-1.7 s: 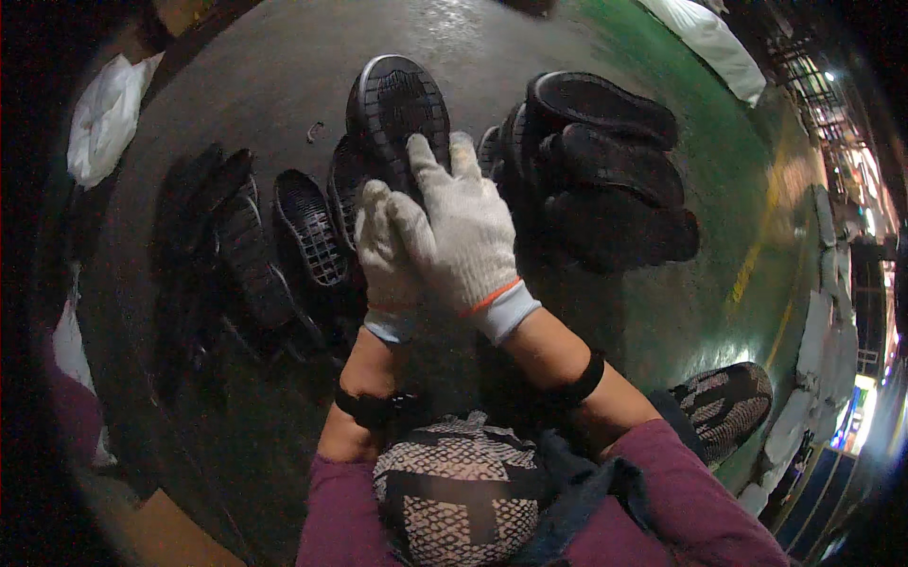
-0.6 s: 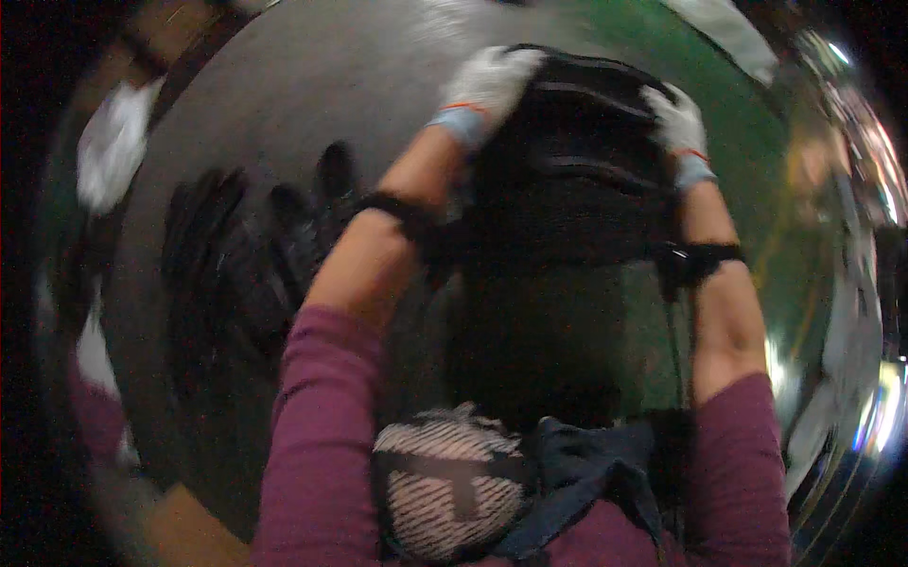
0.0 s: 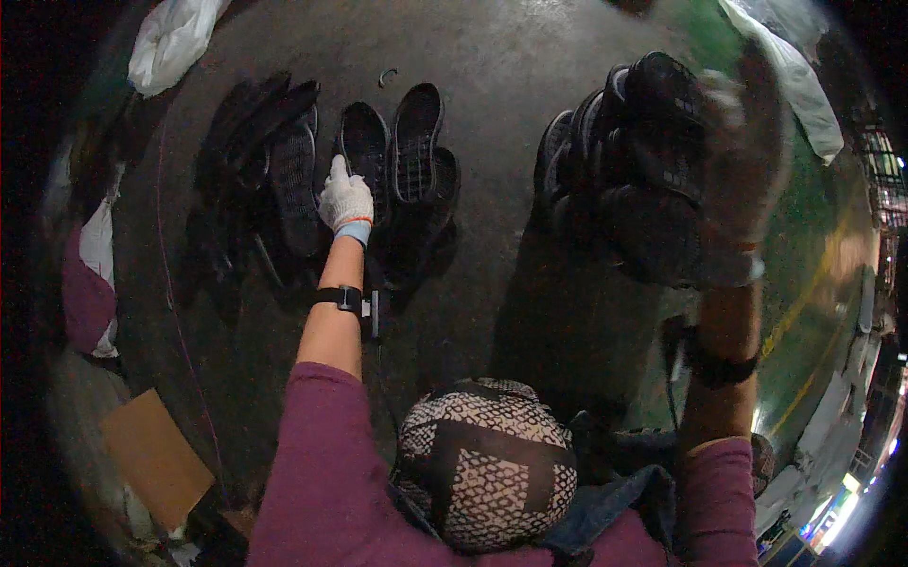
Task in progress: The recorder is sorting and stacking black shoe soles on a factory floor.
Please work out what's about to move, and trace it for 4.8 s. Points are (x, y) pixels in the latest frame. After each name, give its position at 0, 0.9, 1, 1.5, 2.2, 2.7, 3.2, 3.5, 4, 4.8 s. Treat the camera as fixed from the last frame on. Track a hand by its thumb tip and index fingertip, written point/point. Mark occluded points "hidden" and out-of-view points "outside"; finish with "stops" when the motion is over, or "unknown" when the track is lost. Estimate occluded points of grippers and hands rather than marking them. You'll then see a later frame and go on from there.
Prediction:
black shoe sole: (365, 156) (623, 131) (610, 125) (600, 96) (722, 164) (744, 164) stops
black shoe sole: (416, 142) (464, 117) (466, 118) hidden hidden hidden hidden hidden hidden hidden
black shoe sole: (437, 198) (437, 198) hidden hidden hidden (463, 188) (502, 171) (534, 197) (606, 157) (537, 104)
black shoe sole: hidden hidden hidden hidden hidden (462, 188) (462, 188) (462, 188) (449, 195) (522, 143)
left hand: (355, 175)/(338, 159) (468, 138)/(458, 129) (469, 139)/(462, 133) (539, 148)/(568, 145) (678, 120)/(677, 124) (476, 210)/(452, 180) (492, 207)/(459, 181) (444, 242)/(430, 231) (462, 246)/(434, 246) (474, 155)/(489, 152)
right hand: (699, 96)/(731, 52) (679, 137)/(616, 94) (598, 127)/(607, 93) (524, 158)/(566, 111) (766, 182)/(771, 178) (781, 189)/(794, 180) (567, 203)/(570, 186) (538, 220)/(533, 205) (666, 154)/(584, 129) (545, 169)/(594, 105)

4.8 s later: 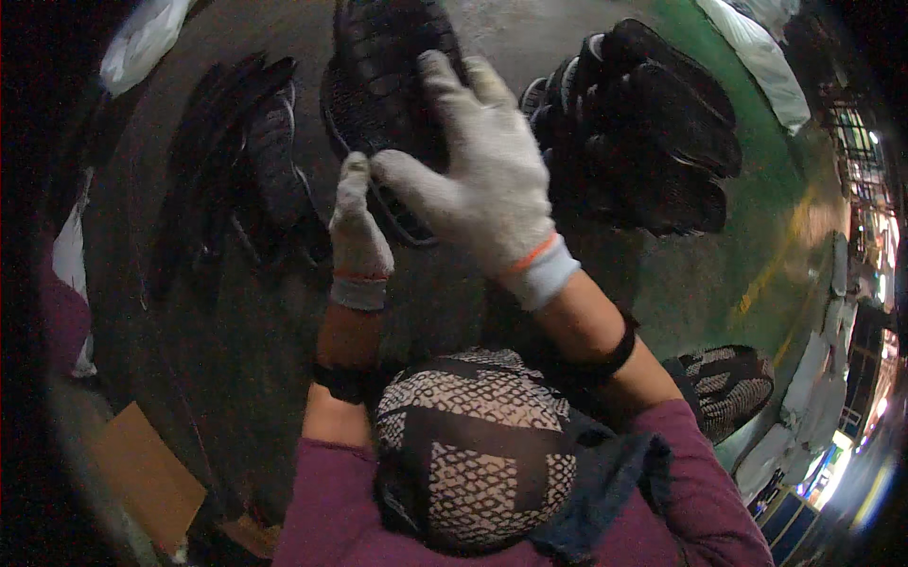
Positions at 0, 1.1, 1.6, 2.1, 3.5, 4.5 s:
black shoe sole: (402, 82) (656, 165) (651, 172) (651, 172) (651, 172) hidden
black shoe sole: (274, 163) hidden (272, 142) (334, 148) (351, 186) (351, 186)
black shoe sole: hidden hidden hidden hidden (417, 156) outside
black shoe sole: hidden hidden hidden hidden (214, 206) outside
left hand: (345, 155)/(368, 147) (322, 165)/(317, 151) (306, 162)/(256, 151) (307, 212)/(313, 188) (228, 214)/(232, 218) (518, 19)/(504, 18)
right hand: (396, 159)/(450, 65) (648, 206)/(644, 186) (679, 276)/(676, 269) (413, 177)/(409, 164) (444, 119)/(368, 138) (691, 36)/outside

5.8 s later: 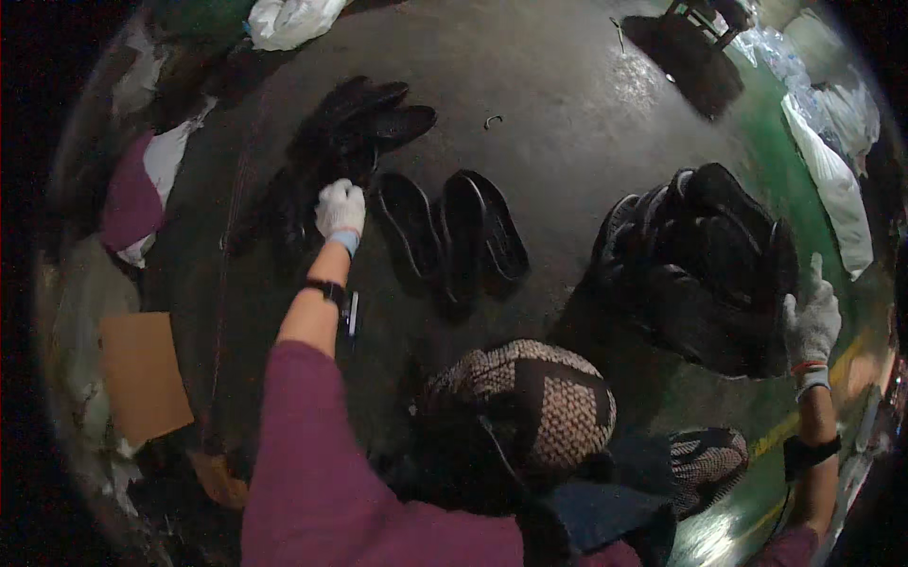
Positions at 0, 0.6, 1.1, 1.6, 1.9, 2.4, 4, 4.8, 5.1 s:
black shoe sole: (499, 227) (499, 227) (499, 227) (499, 227) (499, 227) (499, 227) (499, 227) (499, 227) (581, 269)
black shoe sole: (463, 238) (463, 238) (531, 278) (633, 190) (553, 158) (635, 135) hidden hidden hidden
black shoe sole: (386, 129) (423, 144) (439, 134) (519, 170) (522, 142) hidden hidden hidden hidden
black shoe sole: (369, 101) (369, 101) (369, 101) (369, 101) (369, 101) hidden (426, 111) (378, 71) (443, 99)
left hand: (355, 189)/(351, 186) (401, 147)/(392, 131) (436, 153)/(421, 147) (502, 156)/(518, 159) (516, 153)/(548, 155) (624, 189)/(631, 164) (421, 120)/(414, 108) (344, 94)/(340, 74) (430, 145)/(422, 151)
right hand: (800, 300)/(820, 252) (524, 318)/(547, 306) (551, 295)/(554, 284) (673, 216)/(618, 173) (549, 205)/(594, 156) (767, 207)/(714, 212) (781, 301)/(780, 278) (601, 299)/(592, 273) (610, 303)/(623, 268)

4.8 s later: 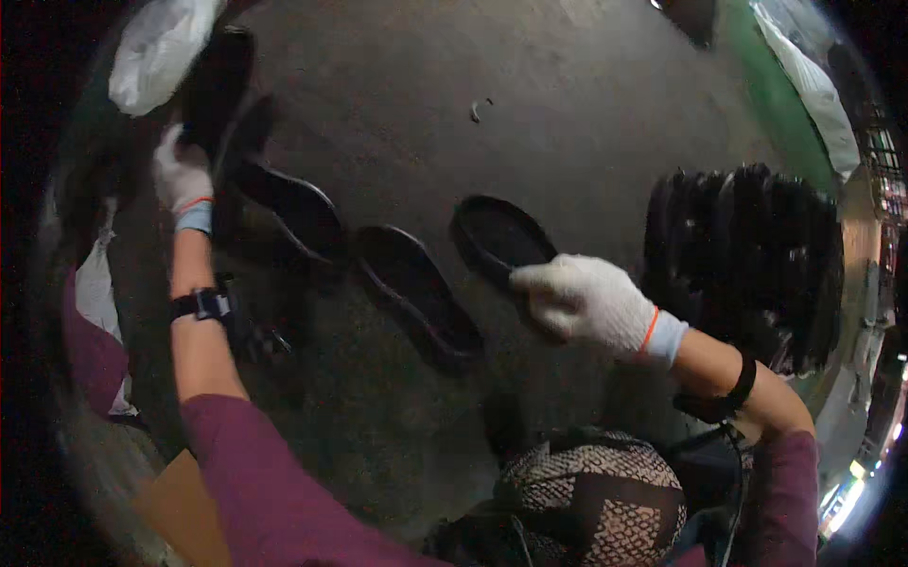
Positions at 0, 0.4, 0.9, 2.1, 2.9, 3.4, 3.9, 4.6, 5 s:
black shoe sole: (511, 252) (533, 244) (624, 231) (671, 190) (702, 240) (850, 317) hidden hidden hidden
black shoe sole: (216, 92) (270, 98) (508, 171) (510, 147) stops
black shoe sole: (291, 210) (291, 210) (291, 210) (516, 161) (739, 245) hidden hidden hidden hidden
black shoe sole: (250, 135) (250, 135) (250, 135) (250, 135) (250, 135) (250, 135) (250, 135) (289, 105) (380, 80)
left hand: (195, 132)/(184, 113) (294, 153)/(292, 160) (480, 207)/(481, 199) (480, 176)/(481, 168) (673, 218)/(671, 208) (863, 285)/(841, 237) (543, 97)/(547, 104) (290, 145)/(260, 116) (372, 146)/(387, 134)
right hand: (548, 311)/(532, 275) (576, 282)/(587, 234) (635, 249)/(627, 226) (660, 228)/(684, 162) (738, 259)/(764, 215) (819, 364)/(881, 303) (701, 207)/(705, 161) (576, 212)/(579, 196) (512, 165)/(510, 154)

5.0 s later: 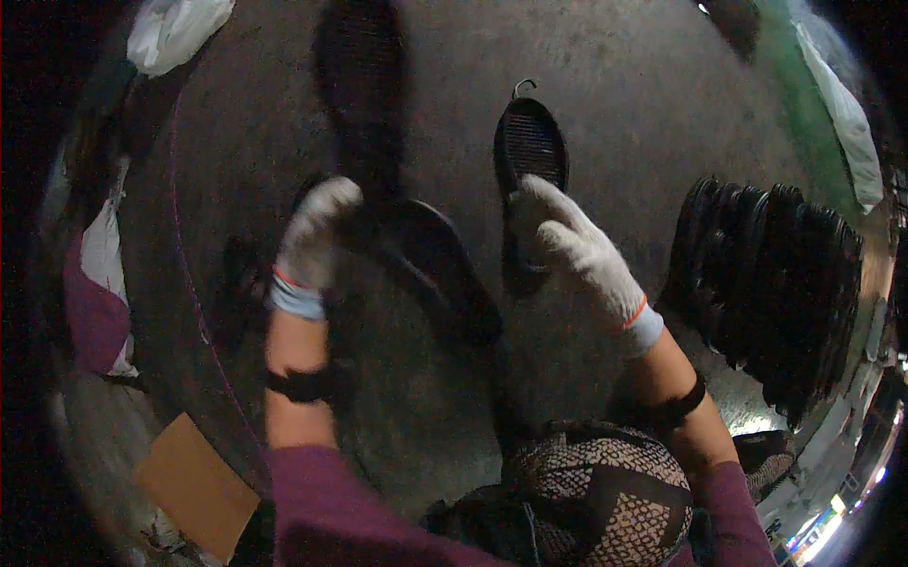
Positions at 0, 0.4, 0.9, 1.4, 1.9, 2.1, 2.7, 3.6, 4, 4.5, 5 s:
black shoe sole: (443, 272) (443, 272) (443, 272) (443, 272) (443, 272) (443, 272) (443, 272) (451, 229) (681, 120) (820, 241) hidden
black shoe sole: (362, 106) (589, 331) (709, 437) (867, 371) (877, 425) (861, 361) hidden hidden hidden (881, 358) hidden
black shoe sole: (248, 281) (268, 300) (308, 254) hidden hidden hidden hidden hidden hidden hidden hidden
black shoe sole: (319, 241) (319, 241) (319, 241) (319, 241) (319, 241) (319, 241) (309, 215) (417, 237) (527, 178) hidden hidden
left hand: (356, 188)/(376, 166) (310, 289)/(268, 296) (311, 288)/(330, 245) (753, 272)/(768, 231) (826, 295)/(820, 176) (521, 219)/(504, 164) (297, 252)/(277, 251) (451, 272)/(462, 262) (489, 190)/(502, 180) (726, 360)/(753, 304) unknown
right hand: (538, 230)/(532, 202) (630, 273)/(574, 273) (681, 283)/(614, 220) (642, 245)/(704, 161) unknown

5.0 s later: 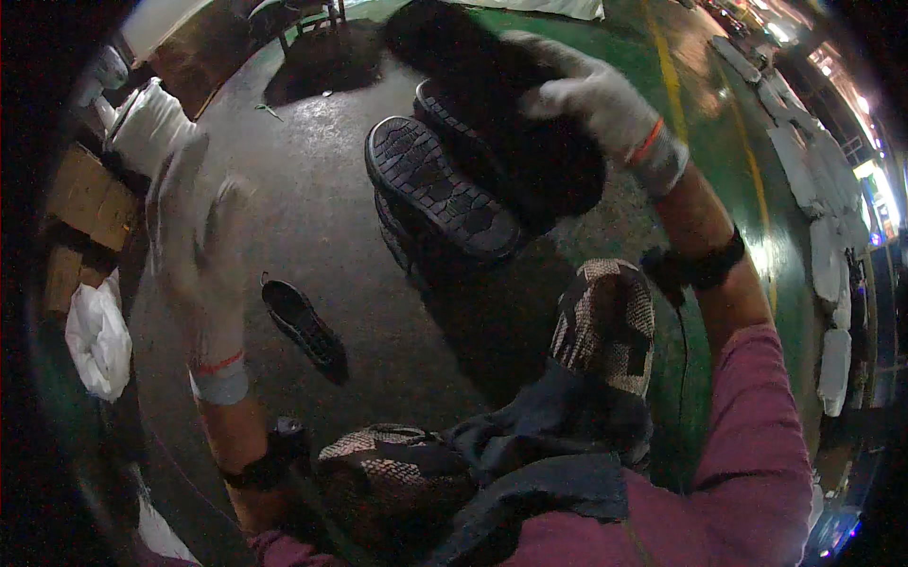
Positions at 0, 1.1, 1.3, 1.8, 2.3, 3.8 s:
black shoe sole: (301, 323) (301, 323) (301, 323) (301, 323) (307, 325) (326, 217)
black shoe sole: hidden (246, 491) (243, 485) (245, 437) (253, 416) (282, 263)
left hand: (263, 196)/(231, 147) (252, 497)/(234, 491) (248, 494)/(232, 484) (261, 437)/(246, 425) (278, 420)/(273, 420) (235, 183)/(215, 142)
right hand: (530, 108)/(500, 60) (471, 63)/(455, 40) (333, 200)/(321, 187) (336, 317)/(331, 283) (336, 319)/(333, 313) (336, 151)/(310, 152)

